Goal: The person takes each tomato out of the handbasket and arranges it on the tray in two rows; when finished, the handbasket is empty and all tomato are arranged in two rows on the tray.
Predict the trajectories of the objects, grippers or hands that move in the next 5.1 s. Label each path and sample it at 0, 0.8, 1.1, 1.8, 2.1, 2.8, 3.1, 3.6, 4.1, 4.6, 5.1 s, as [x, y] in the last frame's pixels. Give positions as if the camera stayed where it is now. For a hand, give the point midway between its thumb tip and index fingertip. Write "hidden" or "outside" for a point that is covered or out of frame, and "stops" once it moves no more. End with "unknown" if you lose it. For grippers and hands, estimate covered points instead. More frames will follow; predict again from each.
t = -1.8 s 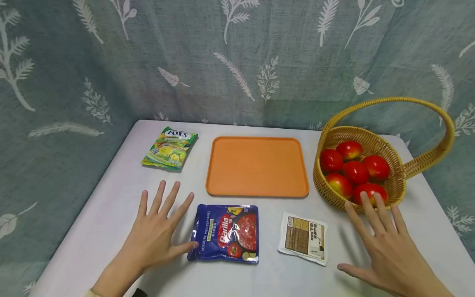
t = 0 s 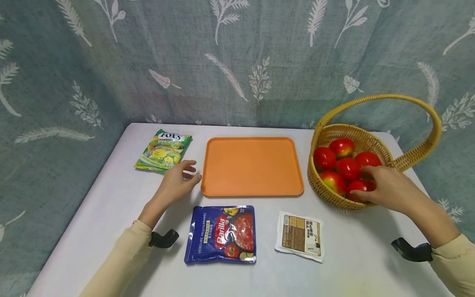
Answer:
red tomato: [360, 190] [359, 190] [359, 189] [366, 182] [366, 175] [351, 168] [343, 168] [326, 169] [308, 168] [296, 168] [289, 172]
right hand: [346, 185] [349, 191] [349, 187] [354, 180] [354, 175] [341, 169] [333, 169] [316, 169] [299, 169] [288, 169] [281, 172]

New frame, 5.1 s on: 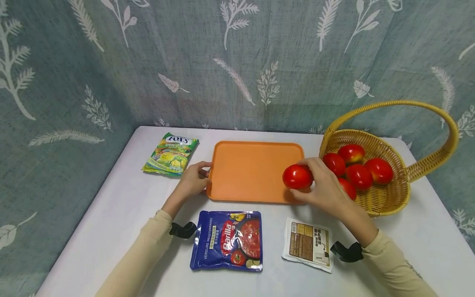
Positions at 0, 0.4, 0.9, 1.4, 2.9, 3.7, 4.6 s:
red tomato: [298, 177] [295, 180] [292, 182] [290, 184] [288, 181] stops
right hand: [289, 177] [285, 179] [282, 181] [281, 182] [279, 180] [307, 178] [344, 184]

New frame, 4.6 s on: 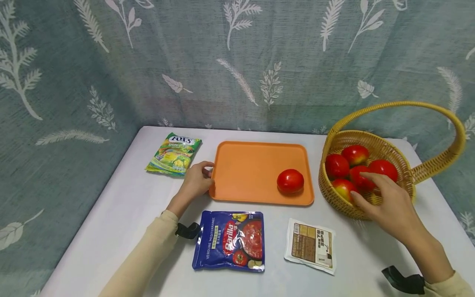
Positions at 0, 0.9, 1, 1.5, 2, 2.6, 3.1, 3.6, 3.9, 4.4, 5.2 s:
red tomato: [344, 191] [346, 189] [345, 189] [345, 189] [345, 188] [352, 181] [353, 178] [343, 175] [330, 174] [313, 173] [288, 172]
right hand: [348, 185] [339, 186] [339, 186] [337, 183] [336, 184] [343, 179] [345, 177] [335, 177] [320, 176] [303, 175] [277, 173]

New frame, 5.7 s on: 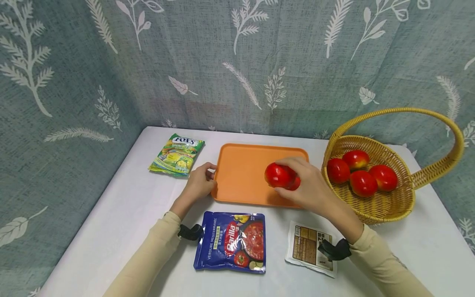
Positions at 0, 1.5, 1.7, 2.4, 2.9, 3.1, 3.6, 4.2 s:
red tomato: [280, 176] [259, 181] stops
right hand: [269, 176] [248, 181] [248, 181] [246, 184] [250, 181] [253, 181] [270, 181] [296, 182]

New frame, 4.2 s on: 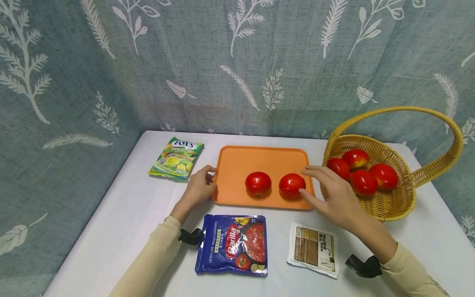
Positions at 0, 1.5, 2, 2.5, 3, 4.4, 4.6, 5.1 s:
red tomato: [364, 182] [364, 182] [362, 183] [362, 184] [359, 185] [346, 178] [338, 176] [307, 173]
right hand: [295, 182] [360, 177] [358, 179] [353, 181] [346, 184] [335, 176] [327, 175] [296, 173]

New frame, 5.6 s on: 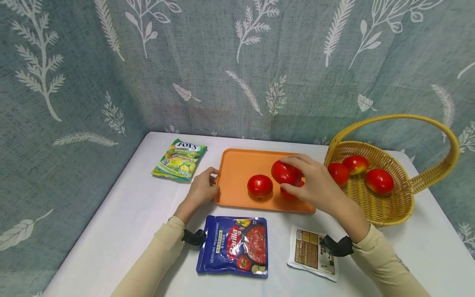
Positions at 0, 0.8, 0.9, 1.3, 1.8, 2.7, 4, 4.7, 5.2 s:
red tomato: [286, 172] [263, 175] [260, 176] [249, 177] [236, 179] [228, 180] [232, 181] stops
right hand: [274, 174] [252, 176] [249, 176] [238, 179] [226, 178] [219, 180] [220, 173] [252, 160] [270, 159]

